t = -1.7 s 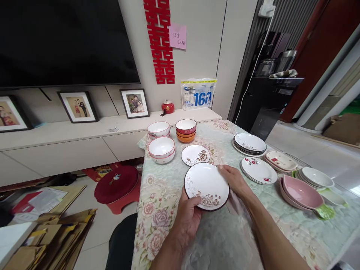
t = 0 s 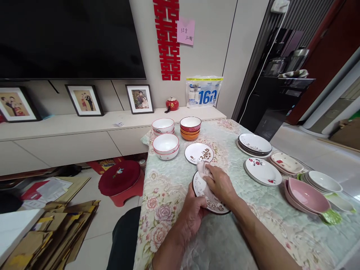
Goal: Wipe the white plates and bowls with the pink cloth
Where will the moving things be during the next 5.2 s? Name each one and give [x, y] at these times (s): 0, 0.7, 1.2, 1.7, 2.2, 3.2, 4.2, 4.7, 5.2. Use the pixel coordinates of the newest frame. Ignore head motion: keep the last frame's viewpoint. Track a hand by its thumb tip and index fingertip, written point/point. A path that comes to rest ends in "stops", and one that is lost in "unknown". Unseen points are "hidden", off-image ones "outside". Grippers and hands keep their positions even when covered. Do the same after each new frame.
white dark-rimmed plate with pale brown flowers: [213, 192] [214, 191] [213, 192] [214, 192] [215, 191] [213, 192] [208, 185] stops
pink cloth: [208, 181] [213, 177] [204, 195] [210, 177] [201, 188] [204, 180] [211, 192] [235, 200] [209, 195]
left hand: [208, 207]/[204, 179] [208, 207]/[204, 179] [208, 209]/[209, 190] [209, 207]/[205, 179] [205, 193]/[208, 182] [209, 198]/[202, 176] [203, 187]/[196, 175] [199, 183]/[197, 175] [203, 191]/[199, 176]
right hand: [207, 177]/[204, 167] [214, 171]/[211, 168] [202, 192]/[196, 188] [209, 171]/[208, 168] [198, 186]/[194, 182] [205, 176]/[201, 174] [207, 183]/[204, 177] [226, 189]/[223, 192] [201, 188]/[197, 189]

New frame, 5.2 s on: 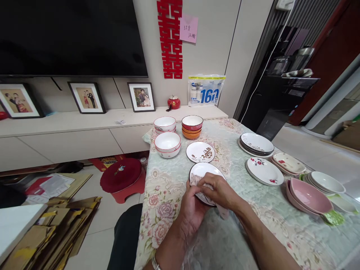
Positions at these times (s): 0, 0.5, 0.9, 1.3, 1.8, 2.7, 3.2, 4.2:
white dark-rimmed plate with pale brown flowers: [208, 184] [212, 186] [211, 188] [213, 193] [213, 192] [206, 188] [215, 195] [201, 178]
pink cloth: [210, 194] [213, 179] [221, 194] [209, 193] [222, 186] [228, 191] [218, 174] [223, 189]
left hand: [205, 189]/[201, 175] [208, 202]/[201, 176] [201, 181]/[206, 177] [199, 179]/[203, 178] [202, 180]/[200, 174] [200, 182]/[196, 171] [208, 187]/[206, 174] [197, 180]/[189, 169]
right hand: [203, 186]/[199, 187] [212, 174]/[208, 171] [213, 186]/[209, 187] [202, 186]/[197, 185] [217, 175]/[217, 176] [222, 179]/[223, 183] [217, 169]/[215, 163] [218, 171]/[221, 178]

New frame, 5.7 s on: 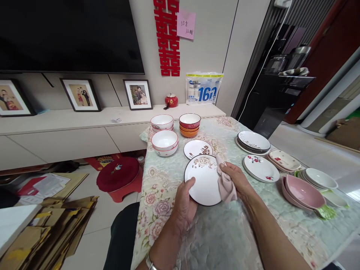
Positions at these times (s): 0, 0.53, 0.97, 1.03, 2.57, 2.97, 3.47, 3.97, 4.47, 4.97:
white dark-rimmed plate with pale brown flowers: [205, 180] [210, 195] [194, 180] [192, 178] [191, 177] [200, 184] [204, 187] [211, 192] [201, 185] [206, 184]
pink cloth: [226, 184] [227, 189] [215, 187] [212, 188] hidden [212, 175] [197, 193] [203, 184] [216, 182] [233, 194]
left hand: [197, 178]/[199, 173] [201, 180]/[201, 180] [185, 176]/[186, 174] [184, 176]/[185, 174] [181, 174]/[181, 170] [190, 177]/[191, 174] [187, 174]/[197, 174] [193, 175]/[202, 174] [184, 175]/[192, 172] [185, 173]/[196, 171]
right hand: [219, 165]/[219, 168] [217, 171]/[218, 176] [210, 168]/[211, 175] [209, 168]/[209, 175] unknown

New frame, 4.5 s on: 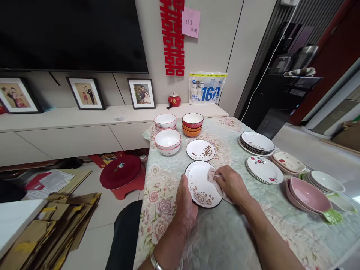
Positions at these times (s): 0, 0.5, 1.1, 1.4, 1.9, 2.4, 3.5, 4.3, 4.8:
white dark-rimmed plate with pale brown flowers: [204, 184] [209, 184] [217, 166] [208, 170] [197, 183] [209, 194] hidden [213, 194] [211, 193]
pink cloth: [218, 182] [236, 195] [234, 178] [224, 175] [207, 202] [219, 190] [208, 198] [220, 193] [215, 201]
left hand: [187, 174]/[194, 172] [188, 172]/[198, 170] [193, 173]/[197, 171] [181, 168]/[197, 168] [193, 179]/[198, 173] [207, 187]/[207, 175] unknown
right hand: [216, 176]/[216, 178] [219, 172]/[217, 171] [231, 164]/[232, 164] [226, 176]/[218, 166] [210, 196]/[200, 194] [214, 171]/[209, 165] [201, 184]/[193, 180] [216, 171]/[211, 166] [204, 182]/[197, 172]

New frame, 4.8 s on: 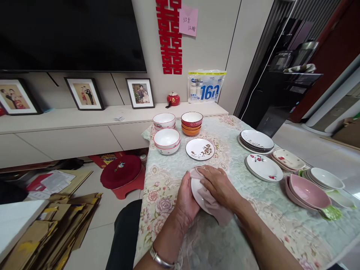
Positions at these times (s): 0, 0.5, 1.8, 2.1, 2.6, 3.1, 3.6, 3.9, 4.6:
white dark-rimmed plate with pale brown flowers: [210, 191] [203, 185] [211, 185] [211, 187] [192, 172] [197, 171] [204, 173] [202, 179] [204, 184]
pink cloth: [214, 199] [204, 199] [215, 189] [218, 188] [212, 197] [216, 206] stops
left hand: [191, 171]/[202, 168] [182, 170]/[196, 171] [199, 174]/[206, 169] [196, 175]/[203, 169] [178, 169]/[184, 162] [178, 167]/[185, 159] [181, 166]/[192, 164] [190, 180]/[191, 165] [192, 178]/[191, 165]
right hand: [203, 181]/[196, 170] [198, 197]/[189, 191] [212, 164]/[210, 166] [217, 164]/[216, 167] [208, 175]/[211, 183] [218, 166]/[212, 166] [222, 178]/[222, 173] [221, 184]/[221, 178] [220, 168]/[220, 175]

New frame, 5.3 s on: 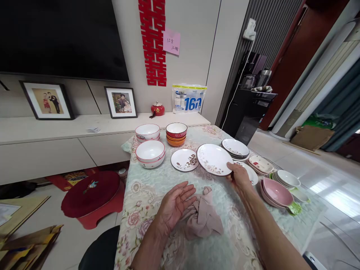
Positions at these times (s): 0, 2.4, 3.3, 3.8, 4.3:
white dark-rimmed plate with pale brown flowers: [215, 160] [234, 145] [230, 147] stops
pink cloth: [203, 217] [203, 217] [203, 217] [202, 221] [213, 178]
small white plate with dark brown flowers: [184, 160] [184, 160] [186, 167] [183, 176] [186, 178]
left hand: [185, 188]/[188, 184] [190, 186]/[191, 182] [187, 185]/[186, 180] [185, 190]/[182, 175] [186, 188]/[184, 177]
right hand: [224, 163]/[229, 167] [246, 147]/[246, 144] [194, 174]/[198, 175] [193, 204]/[194, 200] [208, 169]/[208, 165]

